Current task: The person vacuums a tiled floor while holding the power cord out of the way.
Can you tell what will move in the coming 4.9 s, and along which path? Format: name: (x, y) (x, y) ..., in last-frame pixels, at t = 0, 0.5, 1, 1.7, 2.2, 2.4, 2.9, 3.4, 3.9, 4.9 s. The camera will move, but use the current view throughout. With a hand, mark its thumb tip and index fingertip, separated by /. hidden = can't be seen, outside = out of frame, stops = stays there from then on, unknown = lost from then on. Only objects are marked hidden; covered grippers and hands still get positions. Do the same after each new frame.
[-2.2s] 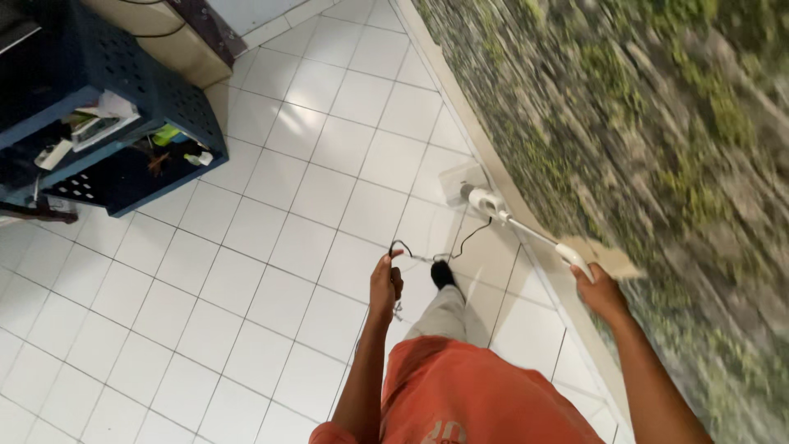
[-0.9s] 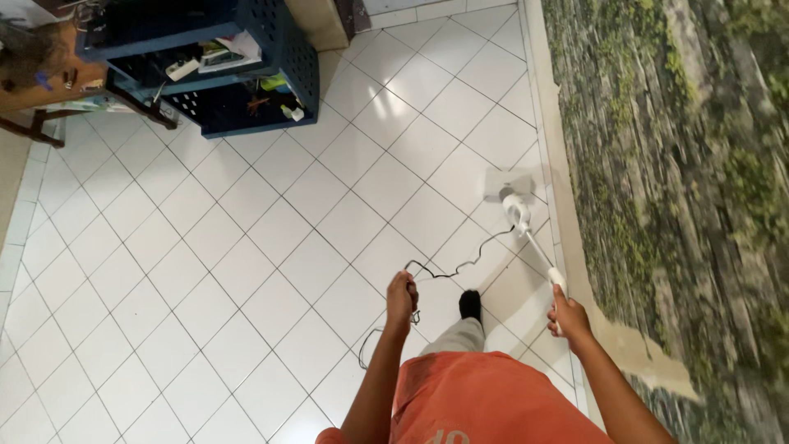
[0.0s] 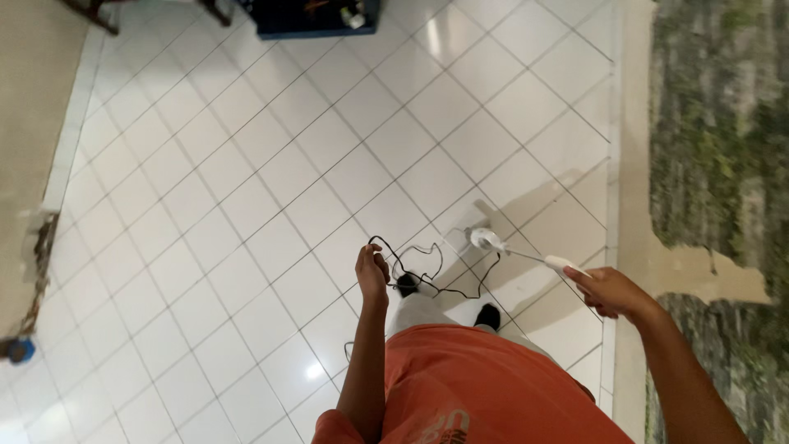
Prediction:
white stick vacuum cleaner: (493, 243) (384, 189) (319, 182) (304, 212) (256, 205) (260, 210) (289, 239) (271, 236) (309, 266) (311, 302)
thin black vacuum power cord: (394, 257) (306, 263) (245, 264) (248, 286) (227, 302) (222, 303) (239, 317) (247, 340) (270, 378) (266, 411)
left hand: (367, 247)/(381, 251) (281, 269)/(296, 270) (235, 275)/(249, 275) (233, 293)/(245, 291) (221, 314)/(233, 311) (219, 316)/(232, 313) (221, 314)/(234, 310) (242, 352)/(256, 347) (264, 393)/(277, 389) (245, 426)/(260, 422)
right hand: (566, 271)/(591, 294) (460, 207)/(480, 228) (366, 231)/(376, 246) (365, 197)/(397, 201) (309, 204)/(330, 200) (322, 229)/(342, 228) (343, 233)/(368, 237) (333, 238)/(354, 238) (382, 290)/(400, 287) (361, 306)/(384, 306)

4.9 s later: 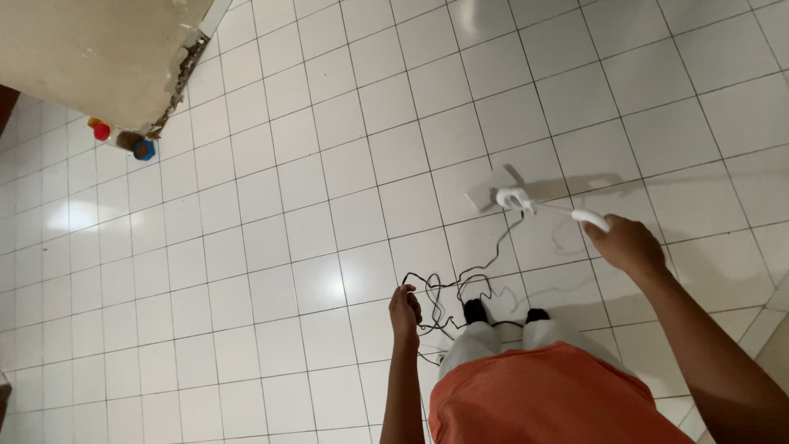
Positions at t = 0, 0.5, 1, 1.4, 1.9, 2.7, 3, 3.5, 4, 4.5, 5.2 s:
white stick vacuum cleaner: (518, 201) (474, 183) (503, 250) (515, 288) (512, 298) (544, 359) (543, 291) (544, 196) (572, 96) (593, 5) (703, 73)
thin black vacuum power cord: (425, 284) (412, 279) (418, 299) (427, 325) (426, 371) (426, 370) (421, 320) (420, 223) (454, 135) (503, 86) (553, 65)
left hand: (402, 287)/(416, 291) (395, 292)/(408, 297) (392, 279)/(405, 283) (397, 300)/(410, 305) (403, 370)/(414, 377) (408, 357)/(419, 365) (404, 325)/(415, 334) (404, 233)/(416, 241) (440, 149)/(451, 155) (495, 106)/(502, 119) (543, 53)/(543, 67)
right hand: (587, 226)/(604, 238) (505, 257)/(513, 263) (581, 316)/(577, 322) (567, 343)/(562, 349) (561, 391)/(552, 396) (597, 437)/outside (588, 372)/(585, 381) (575, 275)/(582, 283) (612, 164)/(618, 179) (619, 78)/(611, 101) (775, 135)/(755, 164)

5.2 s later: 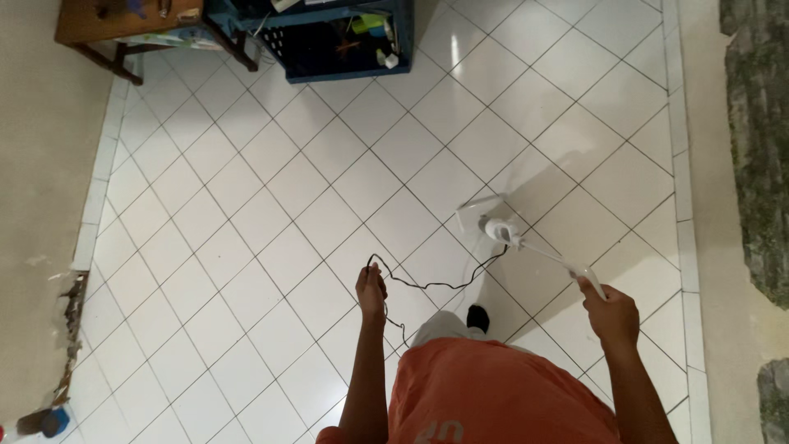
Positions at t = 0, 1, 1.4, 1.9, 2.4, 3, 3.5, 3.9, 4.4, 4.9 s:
white stick vacuum cleaner: (504, 232) (473, 87) (462, 72) (484, 63) (444, 28) (386, 3) outside outside outside outside
thin black vacuum power cord: (387, 269) (380, 149) (389, 132) (399, 123) (391, 109) (345, 72) (329, 59) (330, 41) (329, 29) (324, 21)
left hand: (373, 264)/(380, 274) (373, 162)/(380, 173) (376, 131)/(384, 140) (396, 125)/(407, 131) (394, 113)/(404, 118) (350, 73)/(360, 77) (333, 58)/(345, 58) (335, 39)/(345, 37) (333, 26)/(345, 26) (326, 19)/(336, 17)
right hand: (581, 279)/(584, 297) (519, 147)/(523, 167) (527, 105)/(530, 123) (573, 41)/(592, 65) (526, 4)/(546, 24) outside outside outside outside outside

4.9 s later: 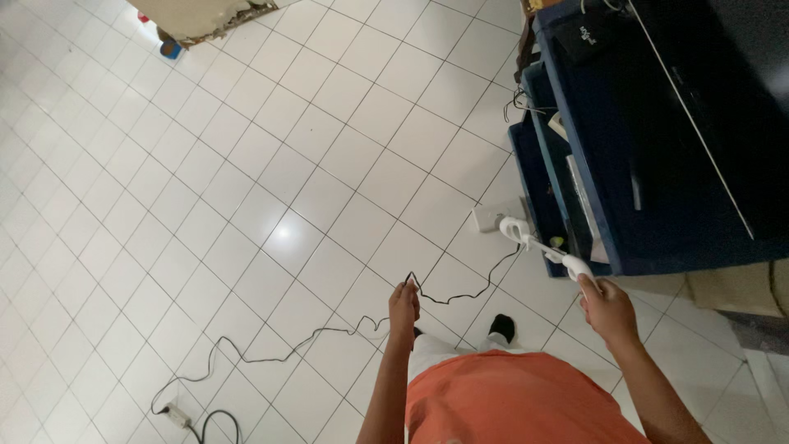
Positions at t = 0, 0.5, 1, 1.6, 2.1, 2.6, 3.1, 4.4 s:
white stick vacuum cleaner: (518, 232) (493, 178) (481, 211) (455, 382) (420, 406) (376, 339) (322, 312) (326, 420)
thin black vacuum power cord: (407, 279) (405, 309) (394, 344) outside outside outside outside outside
left hand: (409, 281)/(415, 293) (410, 314)/(420, 318) (397, 348)/(410, 348) outside outside outside outside outside
right hand: (580, 278)/(578, 294) (542, 243)/(543, 253) (530, 266)/(533, 289) (529, 409)/(542, 429) (501, 420)/(536, 440) (455, 355)/(489, 369) (384, 312)/(414, 313) (376, 401)/(368, 381)

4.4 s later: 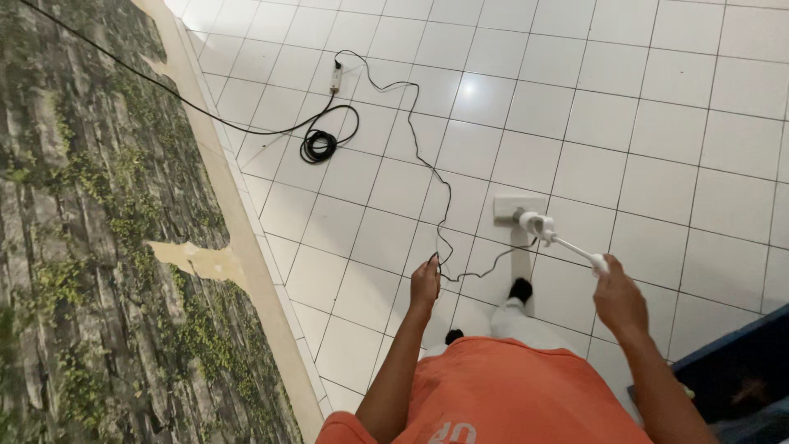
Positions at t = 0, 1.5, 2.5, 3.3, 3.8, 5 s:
white stick vacuum cleaner: (538, 226) (595, 99) outside outside outside outside
thin black vacuum power cord: (440, 254) (490, 116) (448, 45) (441, 34) (425, 52) (425, 23)
left hand: (435, 257)/(434, 276) (489, 124)/(492, 138) (453, 44)/(457, 57) (440, 38)/(446, 49) (429, 58)/(437, 68) (430, 25)/(435, 36)
right hand: (603, 272)/(609, 255) (658, 131)/(659, 146) outside/(567, 22) outside outside outside

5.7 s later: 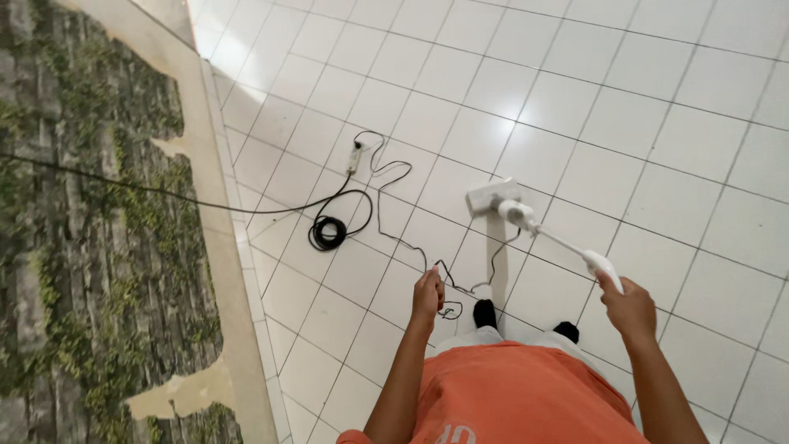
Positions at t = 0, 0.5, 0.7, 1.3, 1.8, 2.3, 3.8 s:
white stick vacuum cleaner: (519, 216) (552, 214) (553, 182) (592, 259) outside outside outside
thin black vacuum power cord: (432, 266) (456, 261) (460, 263) (488, 312) (543, 409) outside outside
left hand: (434, 267)/(434, 286) (453, 264)/(452, 282) (454, 270)/(451, 288) (484, 314)/(476, 333) (539, 406)/(524, 421) outside outside
right hand: (600, 273)/(602, 292) (610, 278)/(599, 295) (590, 258)/(579, 271) (628, 364)/(619, 376) outside outside outside

